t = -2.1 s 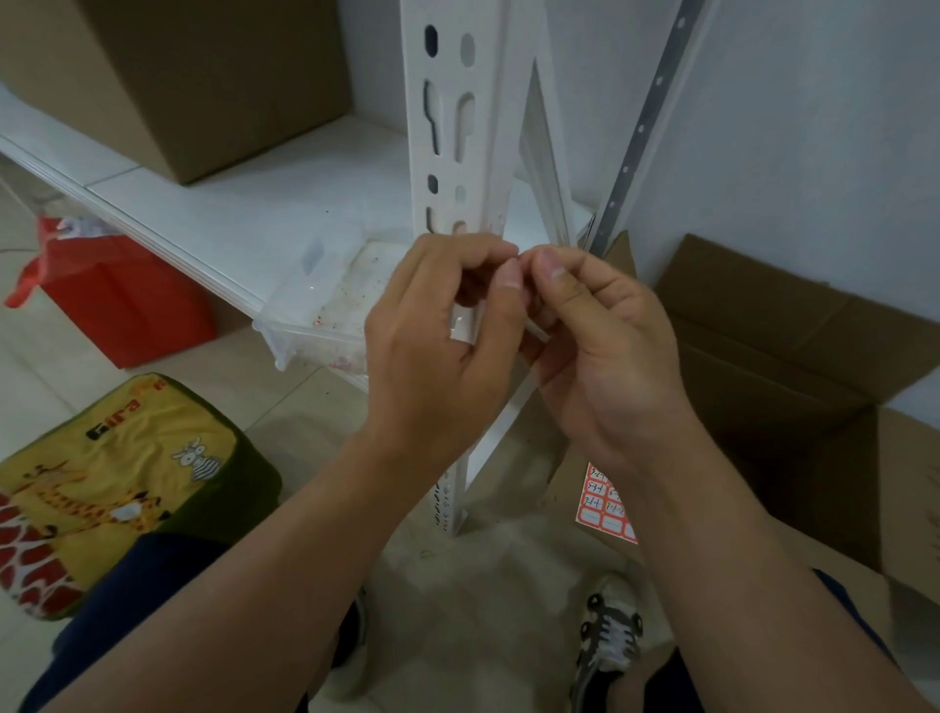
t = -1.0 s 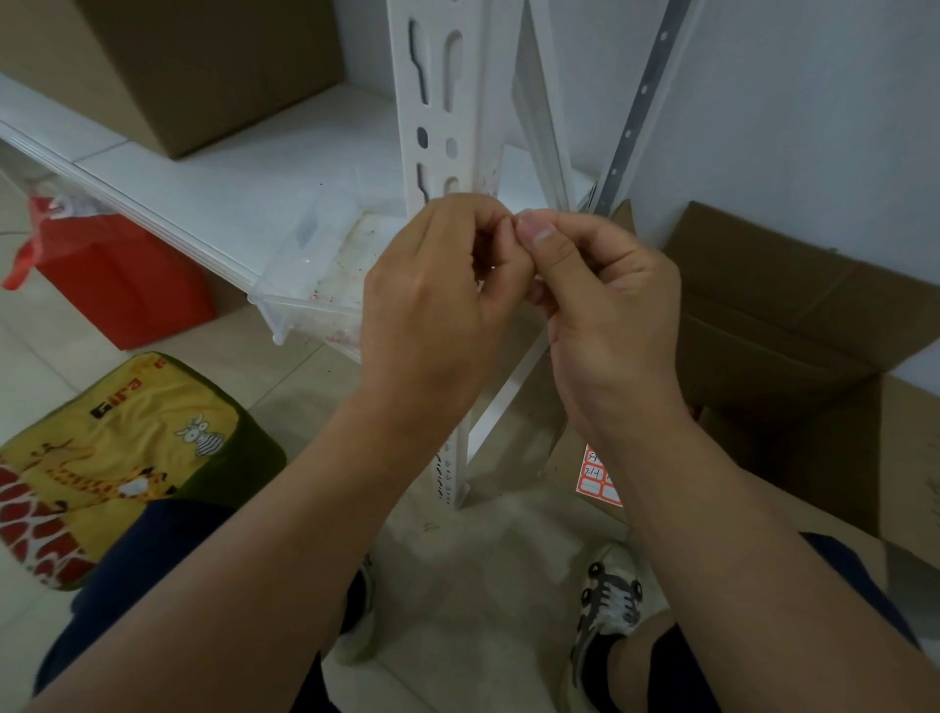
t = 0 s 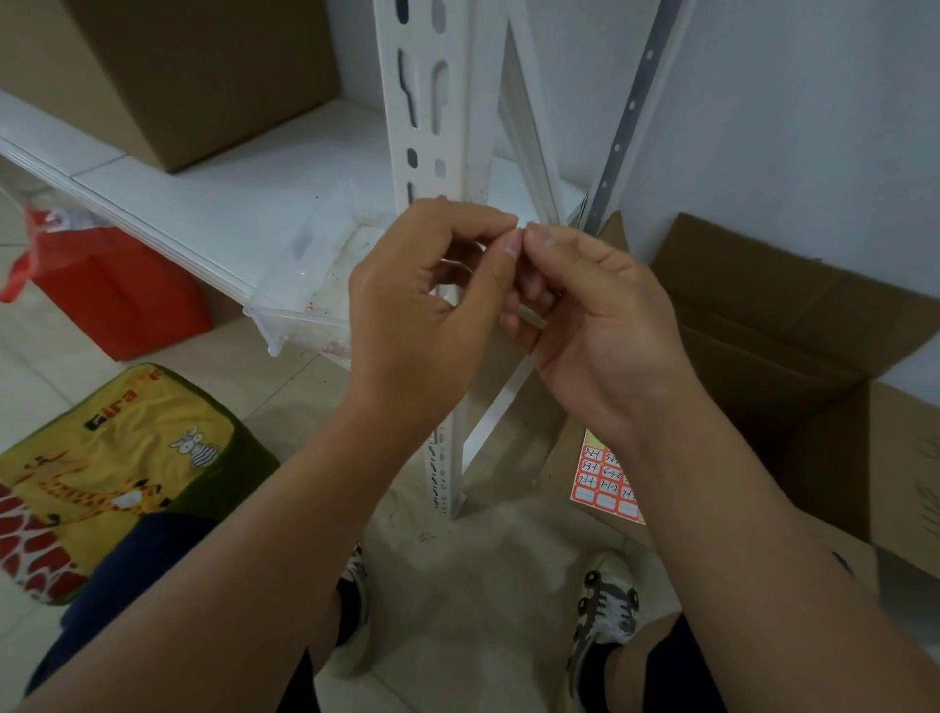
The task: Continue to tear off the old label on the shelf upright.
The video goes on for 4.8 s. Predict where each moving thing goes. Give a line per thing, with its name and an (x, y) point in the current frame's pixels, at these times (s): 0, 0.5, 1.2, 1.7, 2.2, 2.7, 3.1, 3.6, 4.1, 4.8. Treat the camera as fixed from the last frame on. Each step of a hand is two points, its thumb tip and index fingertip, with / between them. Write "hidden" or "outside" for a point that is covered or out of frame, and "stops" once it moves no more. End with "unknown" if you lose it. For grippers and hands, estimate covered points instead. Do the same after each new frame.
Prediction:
small scrap of old label: (521, 226) (523, 251) (534, 263) (551, 262) hidden hidden hidden hidden hidden hidden
left hand: (507, 234)/(509, 221) (509, 258)/(519, 256) (513, 271)/(524, 262) (535, 274)/(542, 273) (517, 256)/(517, 277) (334, 249)/(341, 253) (397, 186)/(390, 132) (481, 178)/(351, 86) (480, 188)/(362, 82) (492, 171)/(359, 84)
right hand: (521, 239)/(508, 254) (518, 248)/(509, 276) (531, 253)/(516, 286) (546, 248)/(541, 284) (554, 252)/(502, 300) (507, 262)/(476, 296) (507, 244)/(480, 247) (537, 233)/(480, 252) (539, 238)/(481, 258) (544, 230)/(492, 256)

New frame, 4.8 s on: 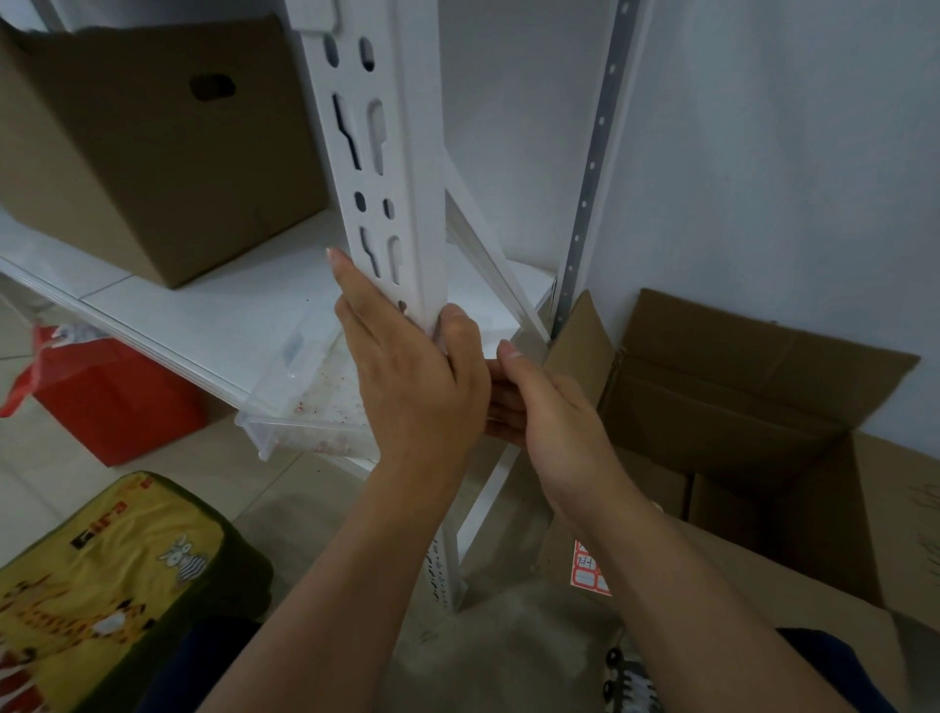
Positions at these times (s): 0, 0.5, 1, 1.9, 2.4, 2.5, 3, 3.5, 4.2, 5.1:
left hand: (449, 301)/(332, 243) (438, 313)/(330, 248) (437, 324)/(331, 250) (408, 335)/(358, 247) (404, 337)/(346, 254) (404, 337)/(347, 253) (405, 335)/(343, 248) (407, 337)/(350, 249) (410, 339)/(351, 252) (420, 346)/(357, 255)
right hand: (500, 344)/(455, 373) (504, 343)/(459, 371) (498, 344)/(453, 365) (433, 323)/(414, 325) (434, 323)/(417, 318) (434, 324)/(419, 313) (438, 325)/(433, 322) (436, 326)/(433, 331) (432, 330)/(429, 337) (435, 329)/(426, 345)

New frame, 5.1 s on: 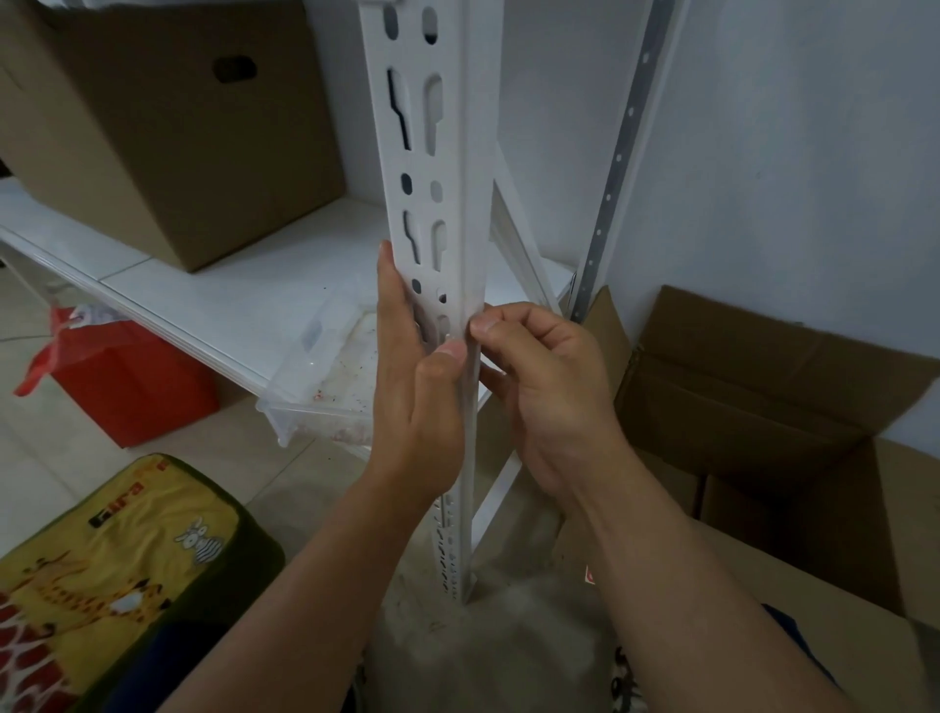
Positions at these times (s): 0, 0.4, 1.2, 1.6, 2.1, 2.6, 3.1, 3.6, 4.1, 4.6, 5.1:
right hand: (470, 319)/(462, 335) (469, 319)/(470, 331) (469, 324)/(470, 337) (469, 322)/(470, 337) (467, 330)/(465, 348) (469, 327)/(472, 346) (473, 317)/(490, 338) (471, 307)/(486, 336) (468, 325)/(493, 342) (475, 301)/(464, 313) (480, 293)/(449, 279)

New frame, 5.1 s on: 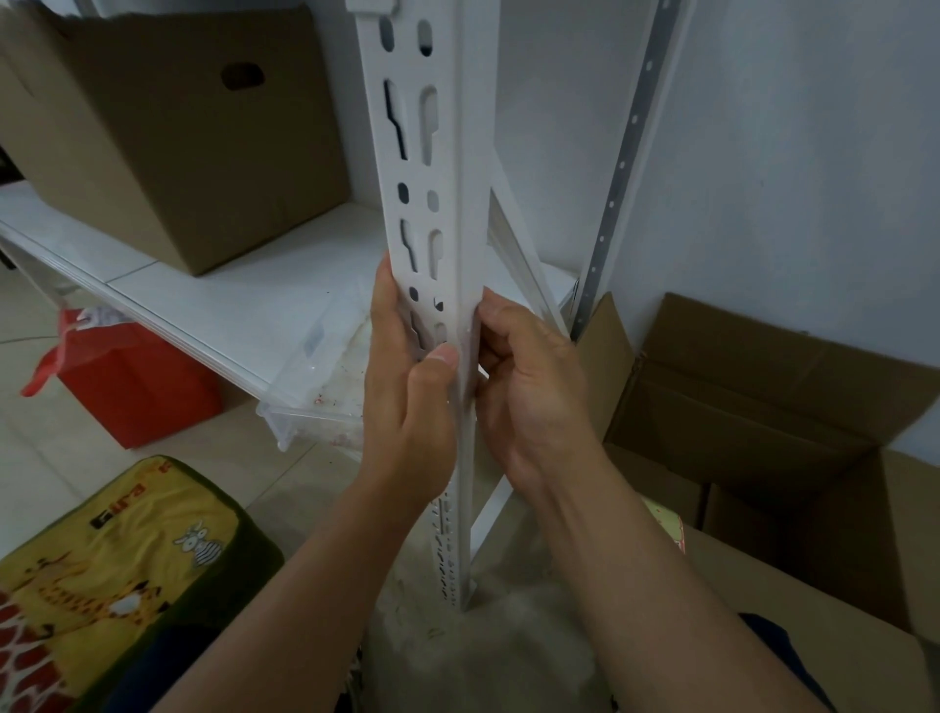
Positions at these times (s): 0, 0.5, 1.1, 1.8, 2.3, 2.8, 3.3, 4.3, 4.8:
right hand: (477, 302)/(446, 287) (474, 319)/(448, 287) (474, 326)/(454, 291) (473, 327)/(445, 287) (465, 333)/(448, 291) (466, 336)/(451, 291) (466, 336)/(452, 291) (470, 332)/(452, 289) (476, 331)/(450, 291)

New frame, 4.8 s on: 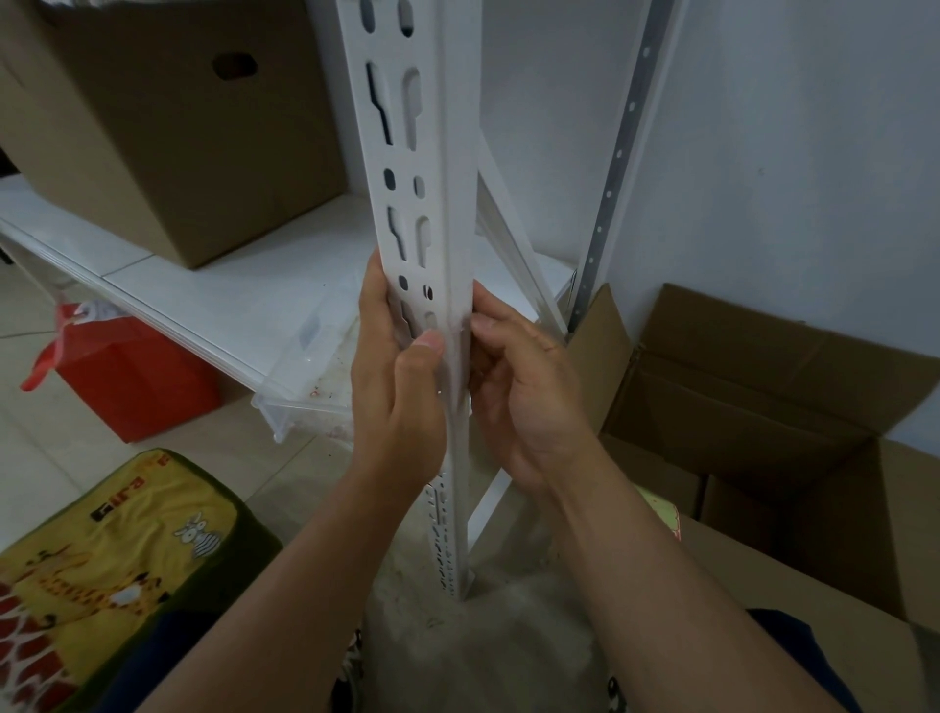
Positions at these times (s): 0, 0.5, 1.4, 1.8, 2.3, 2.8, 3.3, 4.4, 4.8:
left hand: (436, 328)/(402, 249) (427, 336)/(396, 252) (415, 335)/(407, 256) (420, 332)/(404, 254) (426, 334)/(416, 257) (434, 330)/(417, 251) (440, 330)/(410, 252) (415, 336)/(409, 260) (419, 330)/(412, 256)
right hand: (467, 320)/(441, 279) (462, 331)/(445, 278) (466, 337)/(469, 312) (469, 330)/(465, 316) (466, 330)/(467, 315) (473, 334)/(468, 325) (468, 332)/(461, 326) (468, 334)/(470, 325) (482, 329)/(470, 330)

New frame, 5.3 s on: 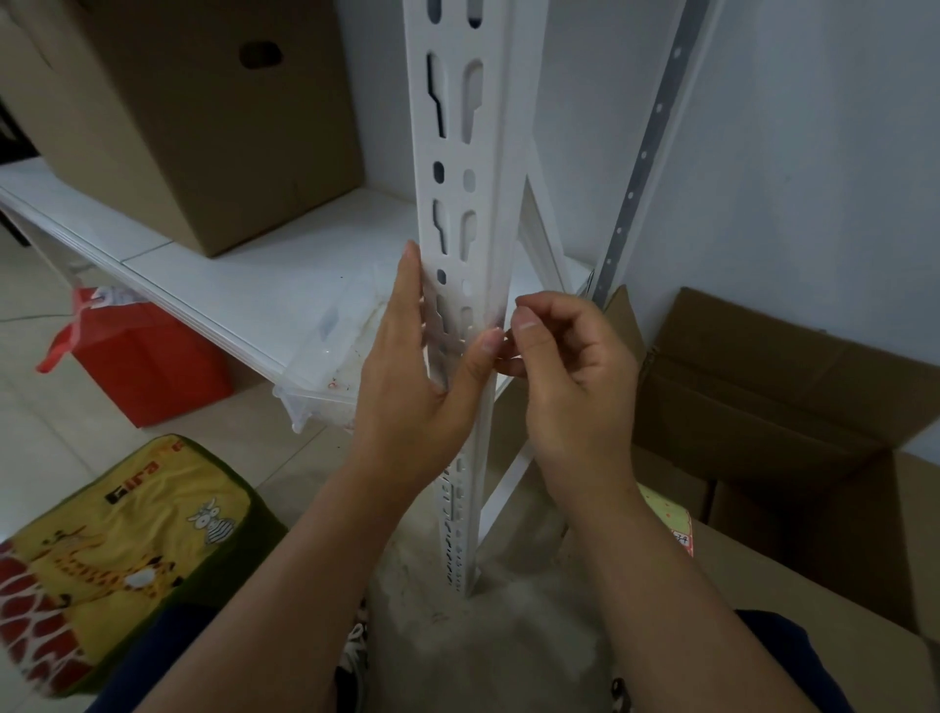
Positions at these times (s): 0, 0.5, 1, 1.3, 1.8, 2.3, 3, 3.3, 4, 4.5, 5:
small scrap of old label: (487, 326) (486, 329) (486, 329) (438, 301) (440, 302) hidden hidden hidden hidden hidden hidden
left hand: (499, 326)/(422, 243) (483, 332)/(468, 351) (489, 326)/(468, 362) (425, 306)/(430, 315) (437, 308)/(440, 304) (384, 292)/(408, 320) (371, 348)/(365, 360) (392, 350)/(380, 337) (462, 299)/(465, 287) (472, 328)/(456, 272) (525, 292)/(422, 225)
right hand: (522, 315)/(512, 305) (533, 321)/(527, 320) (519, 321)/(511, 323) (512, 320)/(506, 319) (489, 330)/(497, 324) (486, 335)/(493, 331) (486, 347)/(493, 341) (485, 348)/(494, 342) (524, 329)/(511, 335) (513, 337)/(520, 362) (561, 331)/(532, 345)

